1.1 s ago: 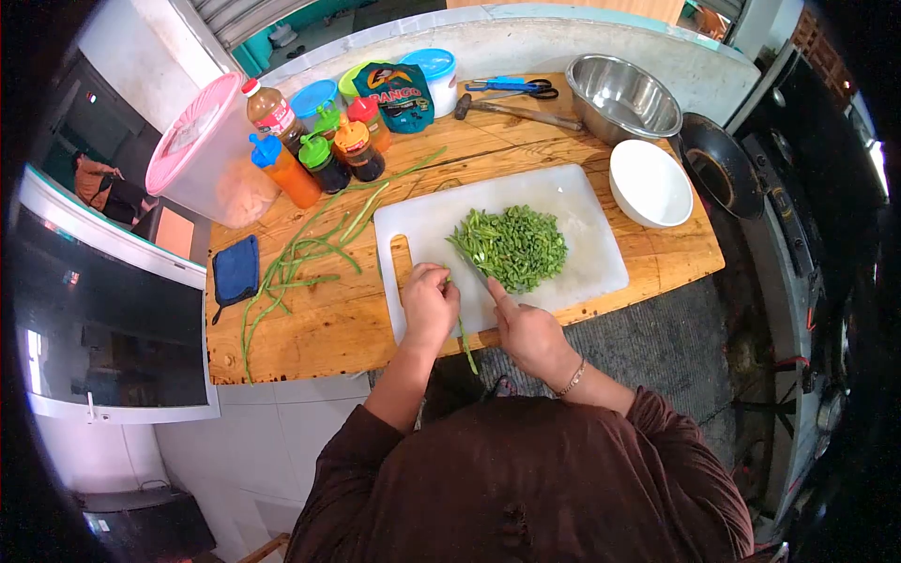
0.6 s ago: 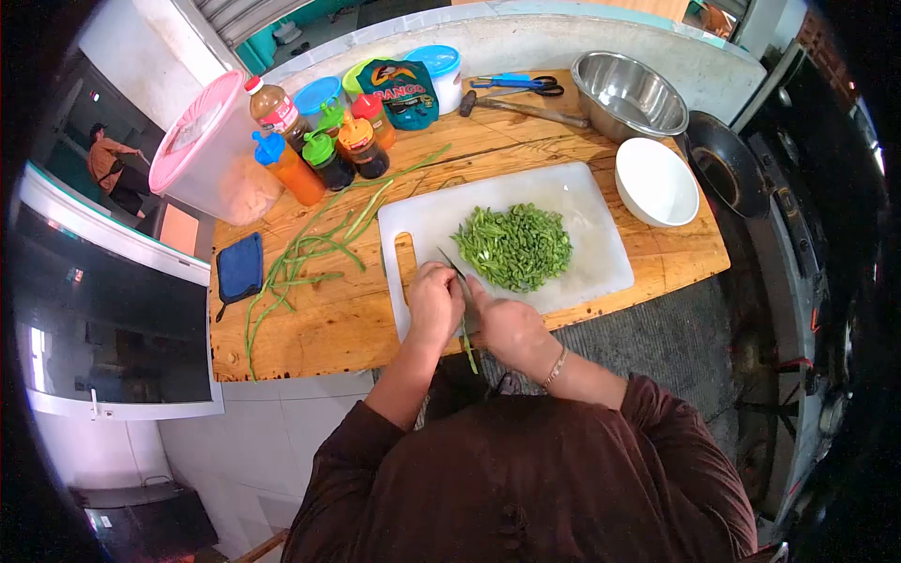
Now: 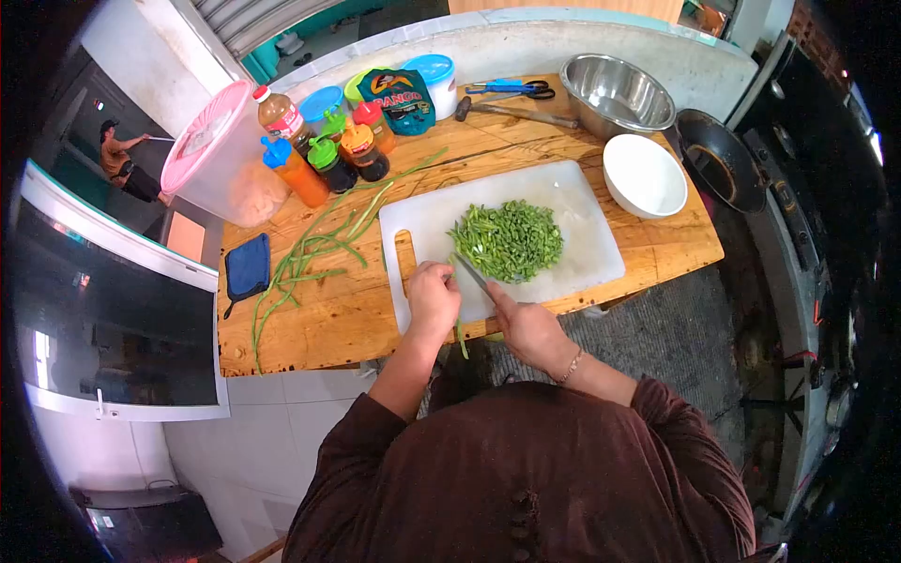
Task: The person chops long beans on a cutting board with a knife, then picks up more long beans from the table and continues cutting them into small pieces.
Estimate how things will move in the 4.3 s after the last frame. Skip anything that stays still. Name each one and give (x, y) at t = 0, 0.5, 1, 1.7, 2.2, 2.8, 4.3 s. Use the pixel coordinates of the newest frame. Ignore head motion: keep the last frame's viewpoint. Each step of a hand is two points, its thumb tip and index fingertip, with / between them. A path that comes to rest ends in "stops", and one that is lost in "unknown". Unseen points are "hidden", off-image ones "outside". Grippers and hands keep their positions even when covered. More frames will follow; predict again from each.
right hand: (502, 313)/(496, 279) (490, 321)/(481, 282) (505, 335)/(492, 298) (494, 318)/(485, 285) (494, 319)/(482, 281) (498, 314)/(490, 280) (493, 311)/(478, 271)

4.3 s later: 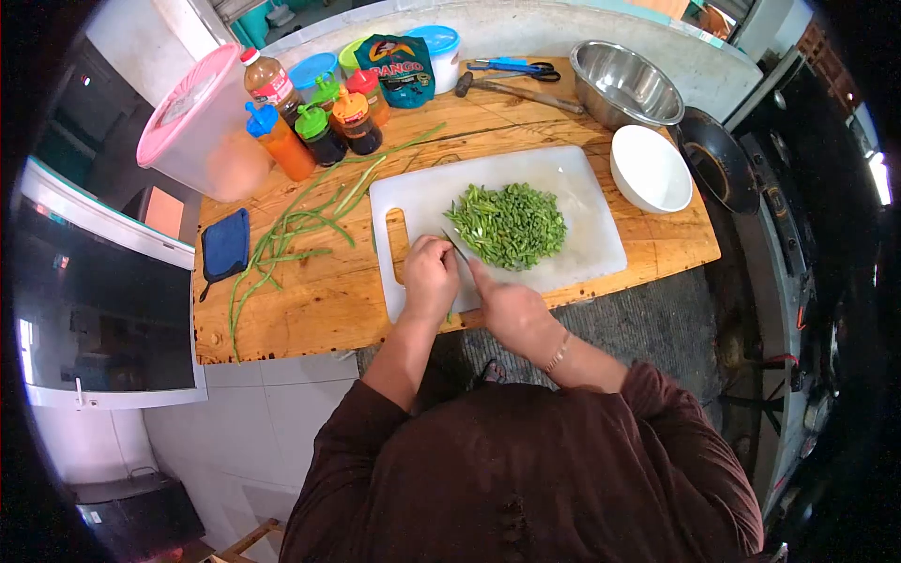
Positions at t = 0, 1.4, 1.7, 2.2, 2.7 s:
right hand: (492, 300)/(477, 257) (501, 296)/(493, 255) (497, 314)/(487, 264) (500, 311)/(485, 268) (512, 310)/(494, 265)

